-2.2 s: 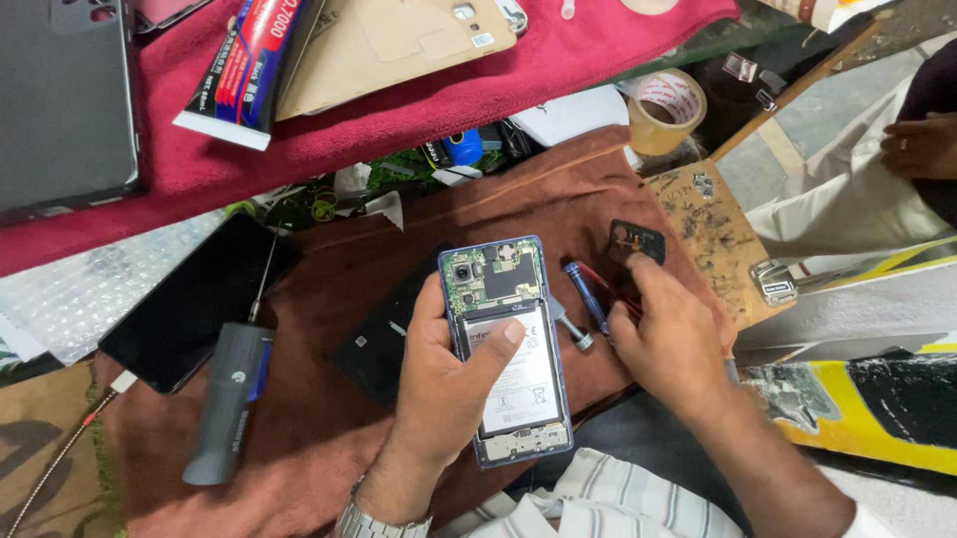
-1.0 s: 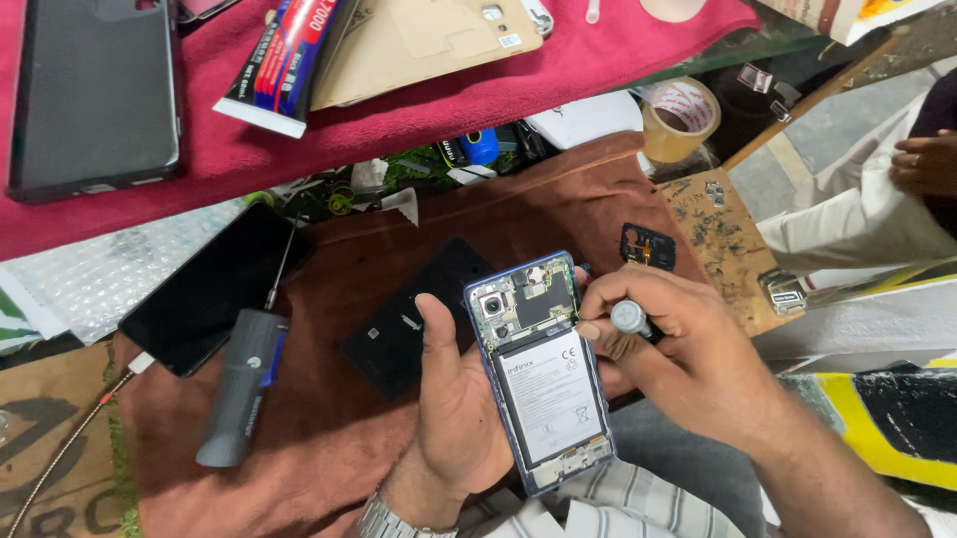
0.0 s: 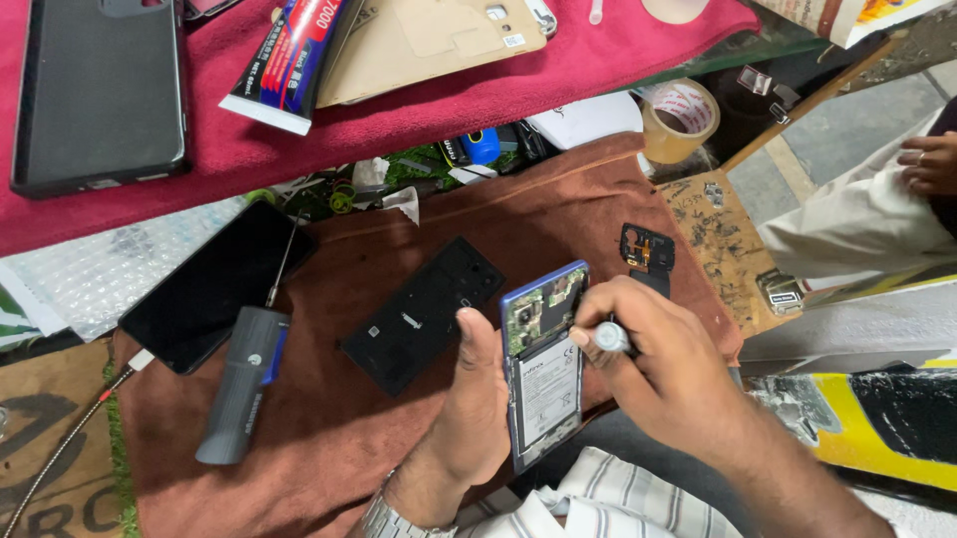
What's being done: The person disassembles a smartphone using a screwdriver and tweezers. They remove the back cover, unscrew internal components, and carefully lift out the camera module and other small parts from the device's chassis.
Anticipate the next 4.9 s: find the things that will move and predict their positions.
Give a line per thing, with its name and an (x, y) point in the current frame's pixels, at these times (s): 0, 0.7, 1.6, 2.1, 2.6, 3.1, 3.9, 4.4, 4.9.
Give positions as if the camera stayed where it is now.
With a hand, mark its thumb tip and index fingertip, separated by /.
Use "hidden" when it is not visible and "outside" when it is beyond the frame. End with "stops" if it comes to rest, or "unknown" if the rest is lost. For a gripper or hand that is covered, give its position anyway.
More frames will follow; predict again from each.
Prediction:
opened smartphone with exposed battery: (546, 368) (572, 422) (505, 387) (516, 357) (523, 358) stops
grey precision screwdriver: (607, 338) (671, 292) (709, 305) (620, 319) (611, 336) (602, 341) (584, 350) (582, 343) (603, 339)
left hand: (458, 313)/(581, 313) (468, 277)/(630, 277) (522, 333)/(547, 315) (540, 384)/(513, 313) (543, 405)/(508, 305) (543, 400)/(511, 305) (546, 394)/(513, 313) (547, 397)/(512, 298) (550, 398)/(517, 294)
right hand: (596, 343)/(589, 326) (610, 327)/(593, 302) (678, 315)/(800, 255) (607, 336)/(673, 275) (599, 353)/(648, 299) (596, 362)/(604, 338) (605, 371)/(577, 319) (596, 360)/(584, 314) (613, 364)/(615, 323)

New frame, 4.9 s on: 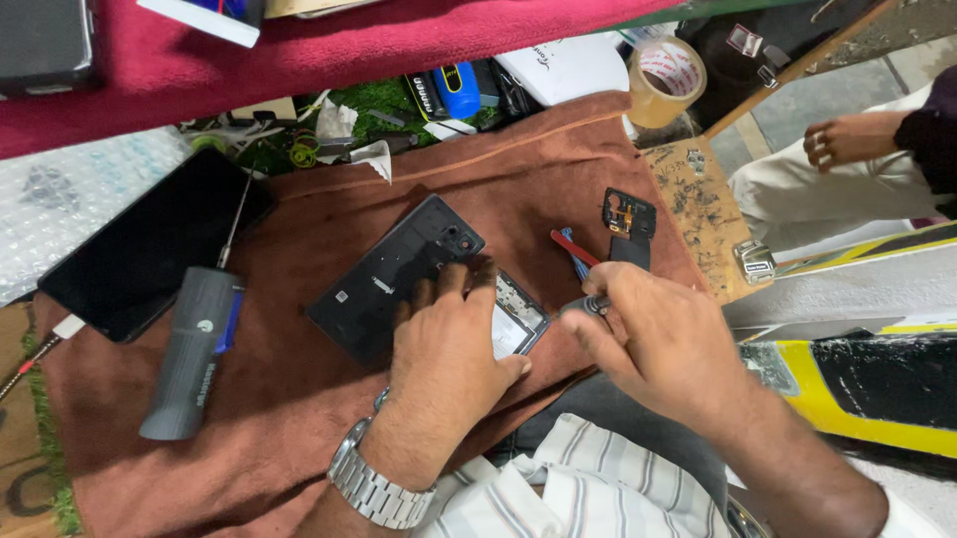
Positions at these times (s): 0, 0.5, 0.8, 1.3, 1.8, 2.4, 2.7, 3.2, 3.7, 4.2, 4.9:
opened smartphone with exposed battery: (501, 330) (502, 335) (457, 364) (457, 364) (457, 364) (457, 364) (457, 364) (457, 364) (475, 363) (458, 364) (458, 364)
grey precision screwdriver: (586, 306) (601, 310) (596, 312) (554, 336) (549, 331) (581, 323) (563, 325) (576, 325) (591, 313) (575, 293) (557, 289)
left hand: (523, 371)/(491, 263) (527, 334)/(524, 325) (398, 287)/(384, 276) (383, 293)/(374, 280) (398, 315)/(387, 297) (343, 304)/(332, 301) (339, 347)/(337, 329) (357, 307)/(366, 285) (506, 355)/(504, 329) (347, 325)/(342, 313) (362, 353)/(347, 335)
right hand: (589, 335)/(593, 293) (610, 333)/(638, 300) (595, 322)/(619, 305) (560, 354)/(552, 322) (572, 355)/(551, 311) (575, 345)/(580, 305) (575, 353)/(573, 309) (599, 354)/(597, 313) (592, 317)/(624, 290) (575, 299)/(601, 278) (544, 311)/(562, 269)

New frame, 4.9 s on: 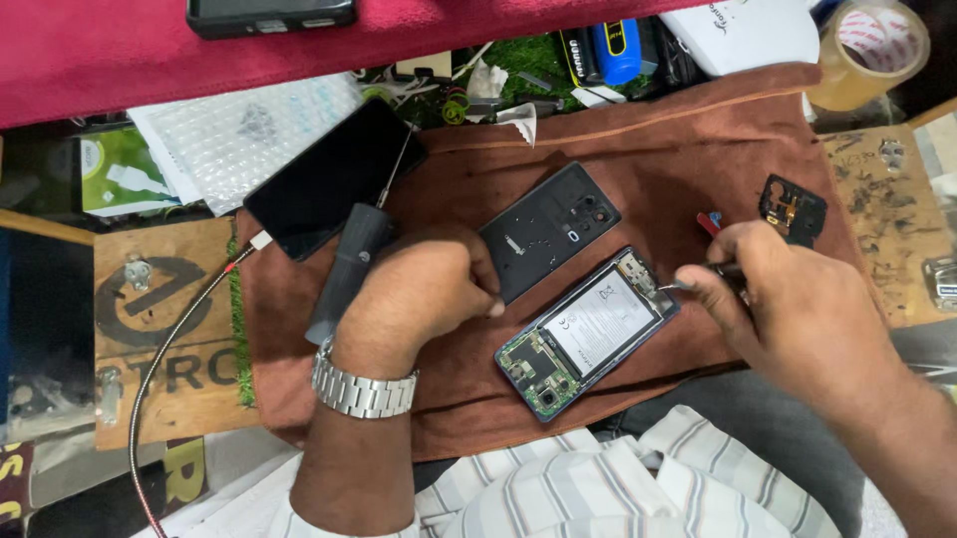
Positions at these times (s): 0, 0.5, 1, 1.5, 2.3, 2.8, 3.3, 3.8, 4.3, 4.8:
opened smartphone with exposed battery: (586, 333) (586, 333) (611, 334) (615, 332) (581, 336) (581, 336) (589, 334) (581, 336) stops
grey precision screwdriver: (706, 275) (700, 282) (694, 283) (731, 282) (694, 283) (666, 294) (677, 287) (702, 273) (665, 263) (654, 273)
left hand: (494, 307)/(482, 288) (515, 257)/(496, 250) (634, 320)/(642, 295) (656, 318)/(654, 290) (512, 294)/(493, 278) (568, 290)/(552, 266) (616, 317)/(617, 280) (531, 270)/(510, 276) (495, 300)/(485, 289) (529, 299)/(510, 278)
right hand: (686, 296)/(716, 255) (704, 300)/(717, 263) (715, 309)/(715, 267) (727, 311)/(755, 268) (687, 294)/(709, 280) (693, 319)/(684, 276) (707, 324)/(702, 285) (696, 283)/(722, 266) (643, 271)/(669, 263) (671, 294)/(669, 257)

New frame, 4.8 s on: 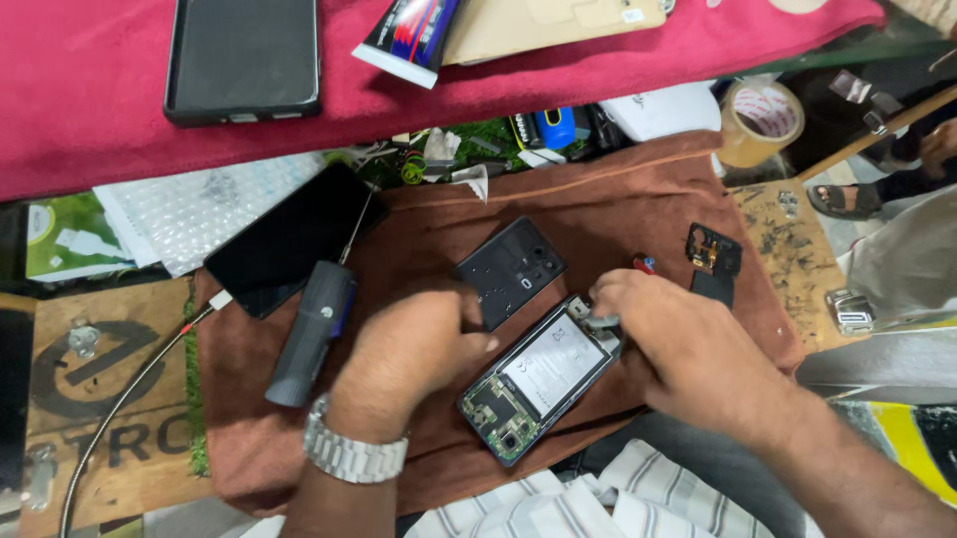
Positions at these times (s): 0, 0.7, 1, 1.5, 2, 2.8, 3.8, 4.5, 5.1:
grey precision screwdriver: (603, 320) (630, 309) (638, 292) (598, 298) (587, 294) (588, 298) (591, 295) (638, 281) (626, 283)
left hand: (491, 347)/(472, 327) (587, 333)/(576, 324) (491, 327)/(469, 314) (483, 329)/(454, 315) (552, 363)/(525, 342) (557, 364)/(530, 351) (560, 358)/(540, 343) (474, 301)/(449, 325) (463, 341)/(450, 329)
right hand: (619, 338)/(614, 305) (645, 343)/(650, 305) (631, 300)/(656, 287) (598, 309)/(603, 291) (585, 312)/(592, 280) (595, 321)/(590, 280) (601, 321)/(594, 282) (631, 282)/(657, 269) (620, 286)/(637, 269)

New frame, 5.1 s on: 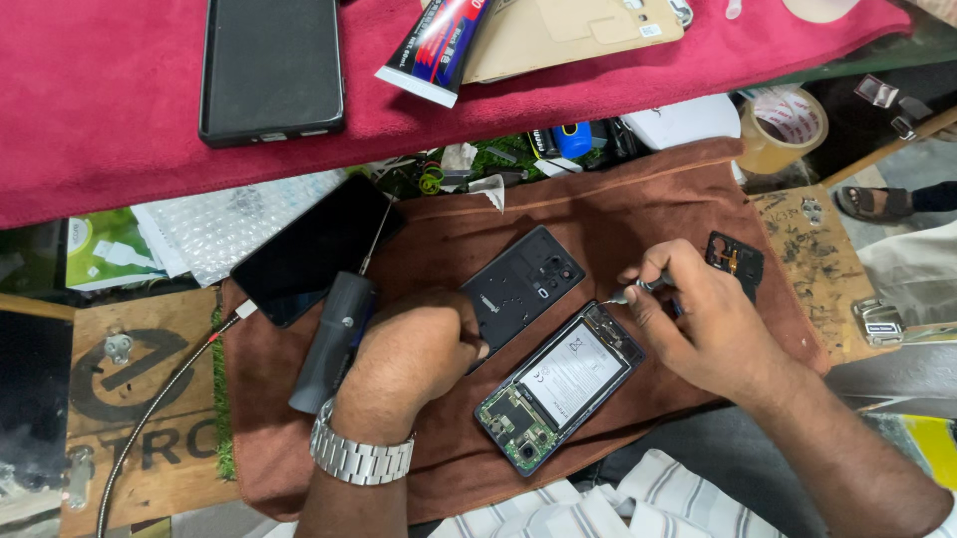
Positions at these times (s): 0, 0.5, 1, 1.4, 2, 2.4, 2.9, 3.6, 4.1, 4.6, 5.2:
grey precision screwdriver: (640, 290) (631, 292) (635, 293) (635, 290) (626, 293) (616, 294) (626, 288) (628, 287) (667, 286) (667, 302) (628, 310)
left hand: (478, 347)/(465, 335) (545, 348)/(519, 318) (600, 380)/(605, 310) (599, 381)/(605, 305) (598, 381)/(599, 297) (599, 381)/(594, 302) (600, 380)/(596, 311) (598, 377)/(595, 300) (571, 325)/(566, 314) (476, 356)/(462, 344) (585, 373)/(582, 317)
right hand: (633, 294)/(651, 276) (626, 298)/(638, 283) (627, 301)/(637, 286) (629, 301)/(640, 282) (613, 307)/(632, 280) (624, 323)/(621, 286) (618, 313)/(631, 276) (628, 307)/(631, 266) (660, 301)/(684, 273) (654, 308)/(676, 289) (619, 326)/(633, 298)

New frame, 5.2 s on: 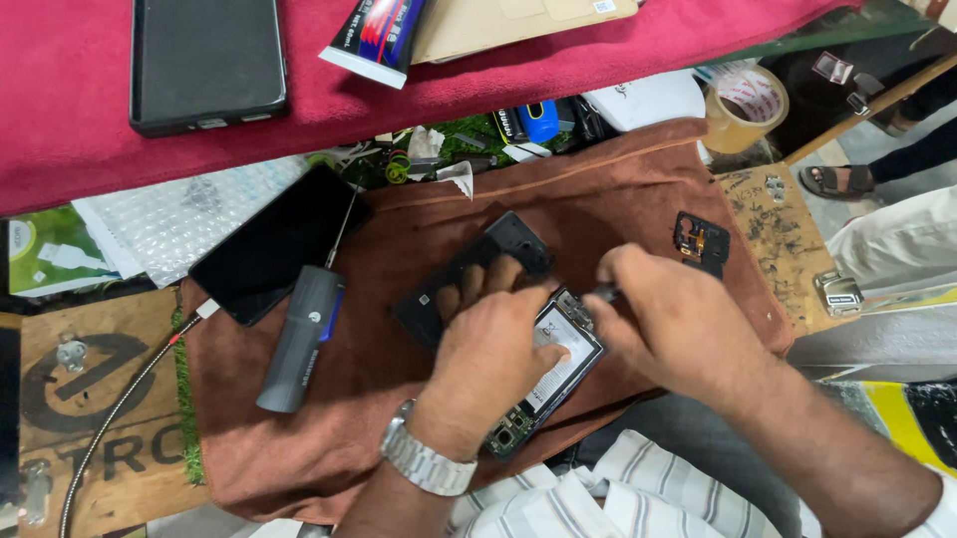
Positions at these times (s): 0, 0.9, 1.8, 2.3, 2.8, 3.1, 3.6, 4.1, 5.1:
opened smartphone with exposed battery: (538, 372) (543, 373) (545, 372) (545, 373) (545, 373) (545, 373) (574, 344) (605, 343) (597, 352)
grey precision screwdriver: (604, 291) (604, 299) (619, 288) (657, 268) (625, 289) (630, 295) stops
red tweezers: hidden hidden hidden hidden (671, 277) (671, 277) (678, 285) (785, 338) (793, 369)
left hand: (563, 356)/(559, 300) (565, 362)/(567, 299) (566, 363)/(568, 297) (515, 301)/(490, 304) (452, 327)/(440, 294) (460, 324)/(449, 300) (593, 391)/(570, 282) (630, 390)/(620, 263) (629, 418)/(630, 267)
right hand: (596, 308)/(608, 279) (612, 318)/(608, 286) (623, 300)/(629, 268) (650, 283)/(672, 277) (637, 327)/(644, 311) (684, 325)/(694, 313) (700, 316)/(711, 296) (723, 364)/(743, 333) (714, 386)/(732, 358)

